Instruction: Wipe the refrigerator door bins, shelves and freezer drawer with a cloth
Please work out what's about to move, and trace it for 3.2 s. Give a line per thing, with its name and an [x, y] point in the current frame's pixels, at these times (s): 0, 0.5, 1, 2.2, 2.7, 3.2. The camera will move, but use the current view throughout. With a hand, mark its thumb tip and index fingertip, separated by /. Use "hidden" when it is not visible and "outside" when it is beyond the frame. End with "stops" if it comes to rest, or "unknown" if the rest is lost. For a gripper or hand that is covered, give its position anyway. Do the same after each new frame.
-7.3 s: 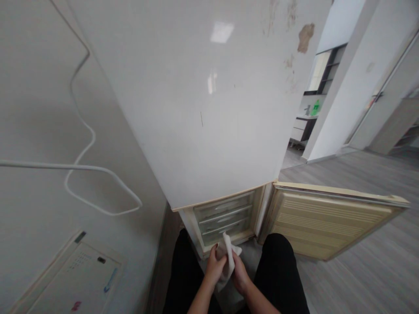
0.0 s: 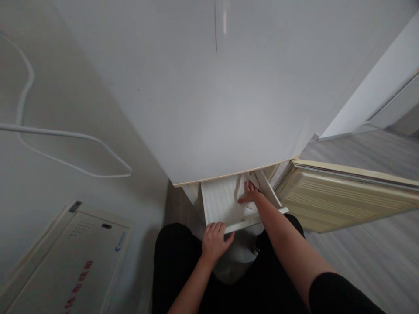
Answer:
right hand: [238, 204]/[246, 182] [236, 213]/[243, 187] [240, 200]/[243, 188] unknown

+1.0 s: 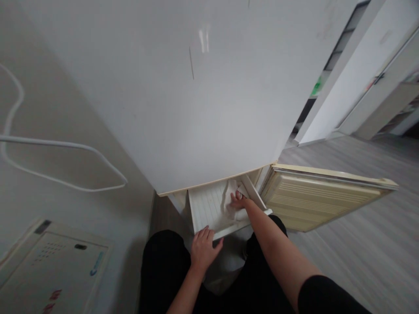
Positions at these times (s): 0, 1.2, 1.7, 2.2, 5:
left hand: [219, 239]/[215, 236] [219, 238]/[214, 238] [219, 239]/[214, 236] [220, 238]/[214, 238] [243, 249]/[246, 242]

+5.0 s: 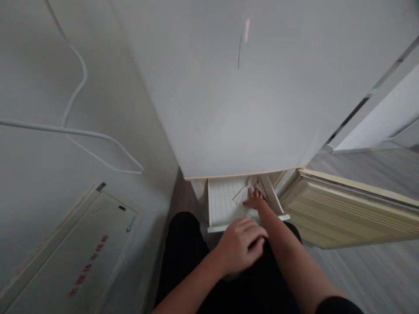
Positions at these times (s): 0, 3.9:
white cloth: [247, 194] [224, 198]
left hand: [256, 242]/[260, 237] [224, 230]/[223, 226]
right hand: [244, 202]/[250, 188] [224, 194]/[225, 193]

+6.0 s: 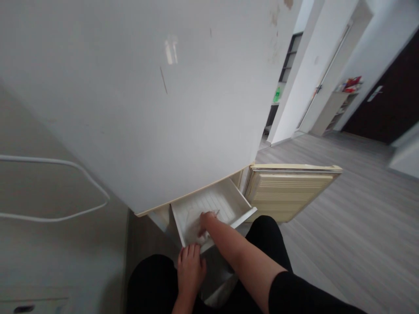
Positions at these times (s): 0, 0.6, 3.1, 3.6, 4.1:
white cloth: [199, 227] [218, 203] [226, 201] [227, 191] [240, 205]
left hand: [198, 257]/[202, 248] [200, 256]/[203, 247] [204, 253]/[205, 247] [204, 253]/[205, 246] [203, 250]/[205, 246]
right hand: [196, 238]/[197, 221] [218, 214]/[222, 194] [230, 202]/[229, 203] [225, 185]/[221, 182] [249, 201]/[247, 204]

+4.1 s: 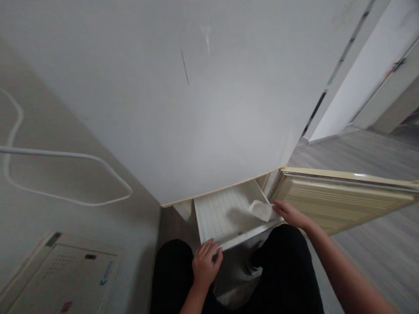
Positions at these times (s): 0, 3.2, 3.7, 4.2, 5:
white cloth: [262, 210] hidden hidden [226, 231] [207, 253]
left hand: [218, 249]/[220, 246] [203, 242]/[200, 235] [202, 242]/[199, 235] [201, 243]/[199, 235] [201, 243]/[200, 240]

